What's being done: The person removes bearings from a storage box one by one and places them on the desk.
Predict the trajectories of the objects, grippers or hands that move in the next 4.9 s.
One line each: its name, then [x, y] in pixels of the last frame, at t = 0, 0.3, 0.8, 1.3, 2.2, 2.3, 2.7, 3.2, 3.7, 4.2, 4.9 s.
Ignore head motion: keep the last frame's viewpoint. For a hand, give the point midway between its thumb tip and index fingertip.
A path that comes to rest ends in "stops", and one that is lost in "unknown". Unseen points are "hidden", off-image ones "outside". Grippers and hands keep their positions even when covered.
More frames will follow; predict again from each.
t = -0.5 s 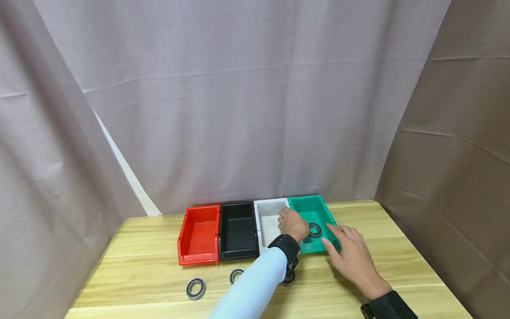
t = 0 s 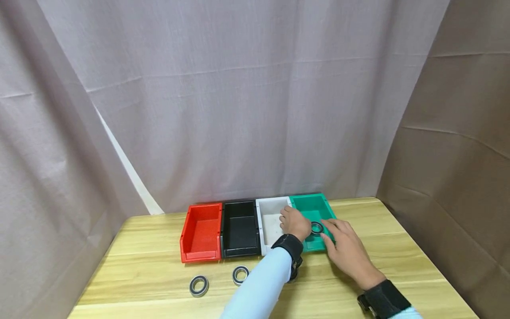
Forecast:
black and silver ring bearing: [316, 229] [316, 229] hidden hidden hidden hidden hidden [315, 226] [320, 233] [321, 248] [323, 269]
right hand: [329, 226] [321, 224] [316, 230] [318, 229] [318, 229] [318, 229] [318, 230] [321, 222] [324, 229] [325, 244] [326, 267]

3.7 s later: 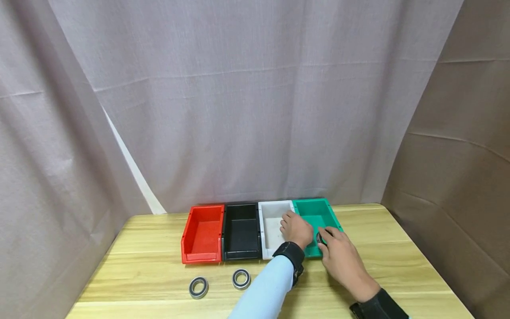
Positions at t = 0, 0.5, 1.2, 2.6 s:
black and silver ring bearing: [323, 238] [323, 254] [324, 276] hidden
right hand: [327, 234] [327, 249] [328, 273] [318, 257]

